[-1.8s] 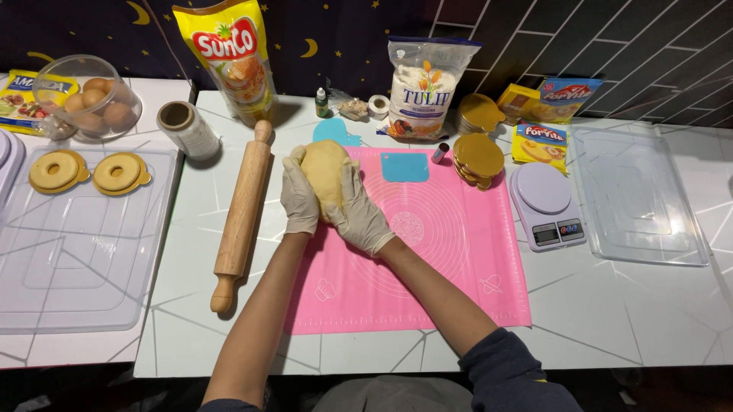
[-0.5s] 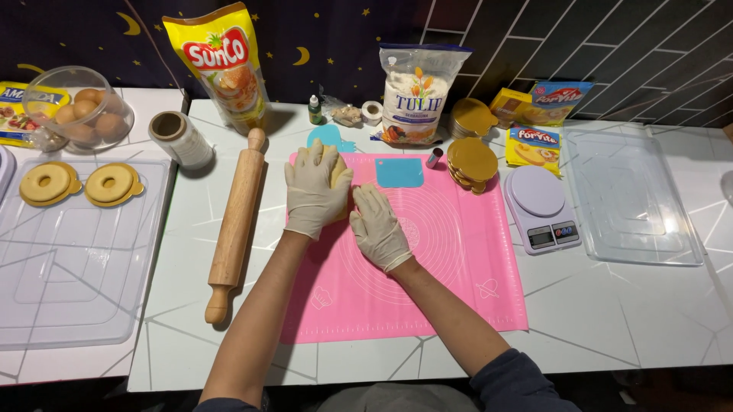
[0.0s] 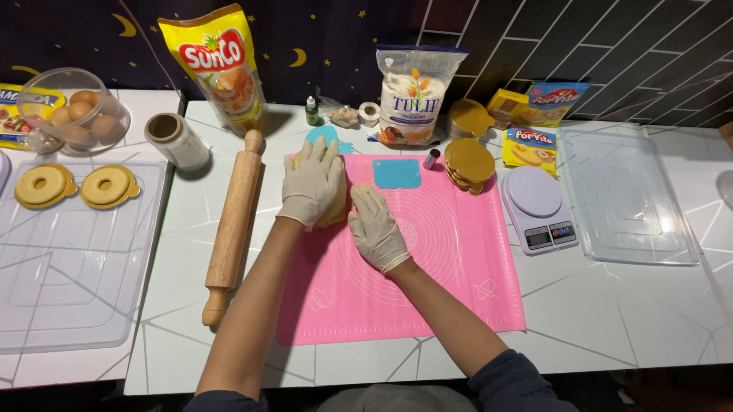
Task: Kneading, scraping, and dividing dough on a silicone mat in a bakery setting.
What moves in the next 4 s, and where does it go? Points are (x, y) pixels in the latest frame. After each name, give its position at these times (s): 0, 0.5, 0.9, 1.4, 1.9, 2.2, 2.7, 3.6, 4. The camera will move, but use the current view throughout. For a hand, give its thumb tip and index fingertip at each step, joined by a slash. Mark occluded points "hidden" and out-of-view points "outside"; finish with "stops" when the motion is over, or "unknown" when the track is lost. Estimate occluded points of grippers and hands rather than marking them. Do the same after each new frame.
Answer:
roll of plastic wrap: (179, 143) (179, 143) (179, 143) (179, 143) (146, 149) (261, 224) (332, 244) (338, 255) (298, 221)
left hand: (337, 164)/(337, 144) (342, 163)/(335, 141) (346, 173)/(339, 148) (202, 153)/(108, 95) (144, 150)/(111, 129) (223, 206)/(246, 169) (335, 229)/(311, 197) (292, 236)/(346, 217) (262, 202)/(314, 186)
right hand: (350, 215)/(350, 190) (354, 214)/(351, 190) (353, 213)/(350, 191) (356, 213)/(352, 189) (357, 214)/(352, 191) (377, 206)/(361, 192) (346, 221)/(349, 204) (374, 185)/(372, 189) (379, 152)/(377, 155)

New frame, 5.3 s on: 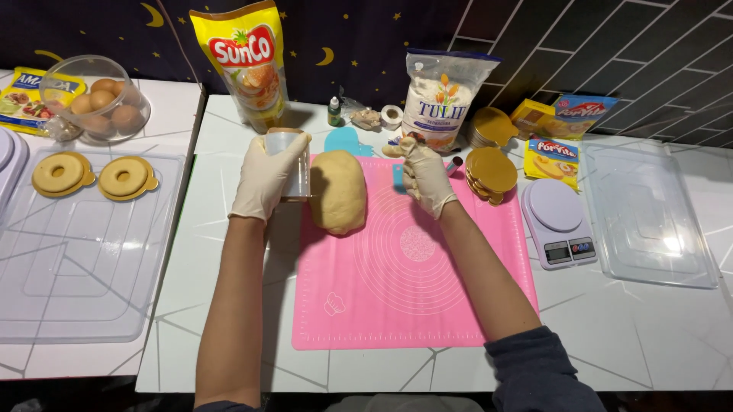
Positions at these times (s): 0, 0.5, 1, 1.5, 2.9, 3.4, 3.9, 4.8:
roll of plastic wrap: (289, 165) (266, 143) (263, 145) (268, 145) (268, 148) (263, 143) (287, 148) (187, 158)
left hand: (321, 133)/(295, 139) (292, 129)/(250, 125) (288, 136)/(236, 121) (292, 137)/(248, 125) (293, 112)/(257, 120) (295, 127)/(252, 119) (313, 139)/(280, 116) (166, 114)/(130, 124)
right hand: (401, 134)/(399, 147) (364, 131)/(373, 131) (362, 144)/(378, 137) (352, 157)/(347, 143) (288, 137)/(287, 122) (284, 141)/(284, 137) (304, 142)/(308, 146) (277, 145)/(290, 147)

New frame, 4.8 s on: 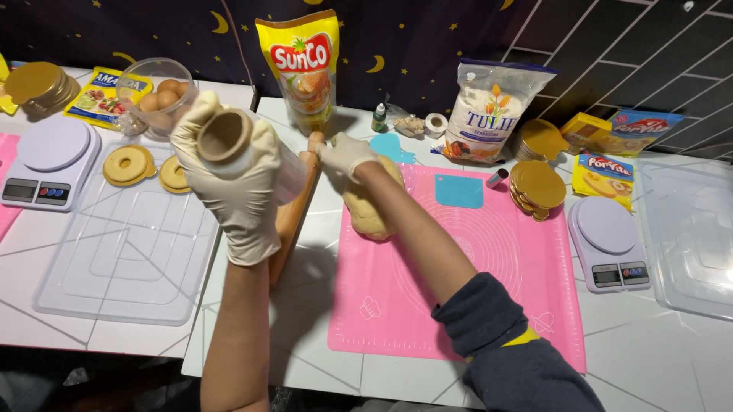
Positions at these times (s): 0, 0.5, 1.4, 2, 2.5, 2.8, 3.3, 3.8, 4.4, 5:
roll of plastic wrap: (252, 158) (279, 194) (337, 204) (367, 191) (355, 186) (336, 176) (330, 187) (325, 188) (323, 189) (318, 189)
wooden rolling pin: (292, 212) (292, 212) (292, 212) (292, 212) (292, 212) (292, 212) (292, 212) (292, 212) (289, 219) (271, 216)
left hand: (238, 116)/(207, 124) (289, 163)/(243, 144) (356, 155)/(313, 151) (344, 170)/(342, 143) (332, 152)/(349, 142) (306, 147)/(338, 140) (325, 159)/(325, 146) (348, 157)/(324, 152) (347, 168)/(305, 156) (334, 164)/(296, 157)
right hand: (323, 146)/(334, 149) (336, 195)/(341, 189) (356, 191)/(366, 198) (391, 160)/(386, 172) (421, 154)/(413, 163) (432, 145)/(423, 159) (443, 149)/(436, 165) (421, 174)/(432, 191) (419, 171)/(417, 159) (346, 193)/(344, 173)

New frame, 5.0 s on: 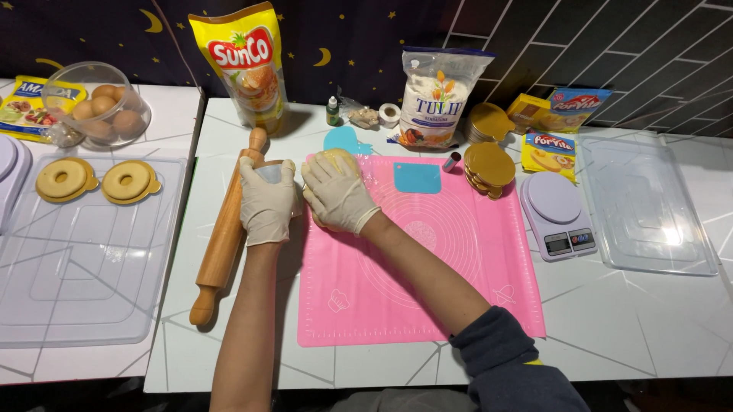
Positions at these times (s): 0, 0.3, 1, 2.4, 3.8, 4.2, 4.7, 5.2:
roll of plastic wrap: (275, 189) (278, 189) (274, 193) (250, 181) (261, 196) (244, 195) (249, 196) (236, 197)
left hand: (288, 162)/(250, 158) (300, 171)/(238, 159) (296, 156)/(273, 161) (292, 166)/(229, 144) (235, 167)/(237, 154) (215, 172)/(218, 169) (218, 171)/(221, 172) (212, 171)/(214, 165)
right hand: (305, 191)/(301, 171) (306, 195)/(307, 181) (298, 185)/(297, 169) (296, 181)/(298, 176) (285, 191)/(277, 180) (285, 166)/(290, 175) (300, 217)/(292, 191) (300, 199)/(298, 173)

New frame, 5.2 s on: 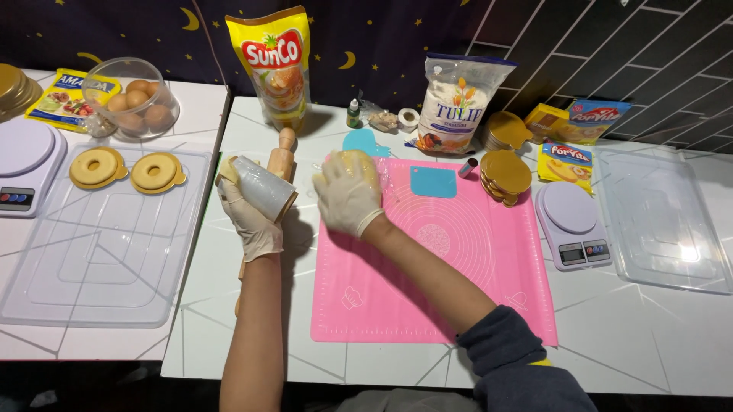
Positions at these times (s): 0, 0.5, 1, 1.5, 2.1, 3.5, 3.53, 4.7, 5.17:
roll of plastic wrap: (260, 189) (263, 188) (263, 187) (280, 189) (340, 200) (341, 207) (344, 209) (312, 208) (306, 209)
left hand: (239, 162)/(241, 157) (234, 165)/(236, 166) (236, 163)/(237, 165) (236, 165)/(262, 148) (321, 178)/(315, 154) (342, 177)/(343, 174) (347, 179)/(345, 173) (339, 170)/(319, 174) (340, 175)/(300, 170)
right hand: (319, 194)/(317, 170) (304, 231)/(309, 184) (304, 205)/(319, 181) (330, 226)/(330, 228) (358, 201)/(360, 204) (417, 173)/(373, 184) (413, 171)/(367, 183) (388, 171)/(387, 189) (394, 179)/(394, 197)

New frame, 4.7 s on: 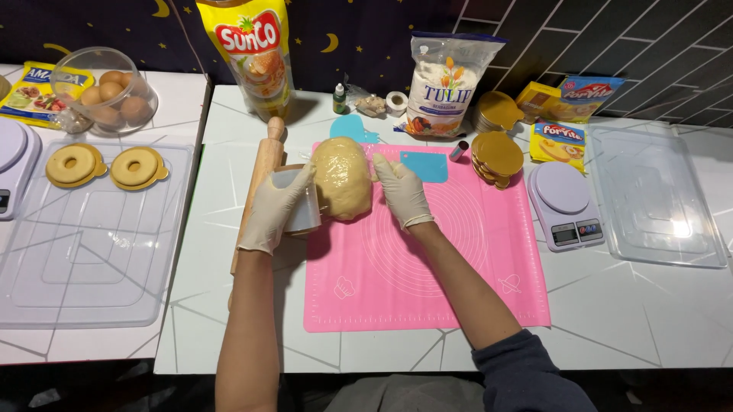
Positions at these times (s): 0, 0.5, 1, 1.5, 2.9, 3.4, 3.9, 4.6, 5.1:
roll of plastic wrap: (297, 200) (291, 201) (289, 198) (292, 195) (279, 197) (269, 193) (286, 185) (254, 200) (255, 193)
wooden rolling pin: (254, 207) (254, 207) (252, 206) (247, 207) (232, 207) (212, 205) (199, 205) (188, 207) (188, 207)
left hand: (322, 160)/(303, 165) (324, 165)/(284, 161) (313, 169)/(268, 171) (306, 182)/(263, 165) (302, 162)/(276, 178) (298, 171)/(264, 175) (315, 181)/(283, 160) (241, 201)/(237, 159) (235, 186)/(234, 161)
right hand: (375, 158)/(375, 177) (381, 167)/(382, 185) (376, 170)/(389, 181) (377, 168)/(387, 173) (293, 184)/(298, 172) (299, 182)/(305, 184) (305, 179)/(304, 173) (288, 181)/(284, 157) (286, 171)/(299, 150)

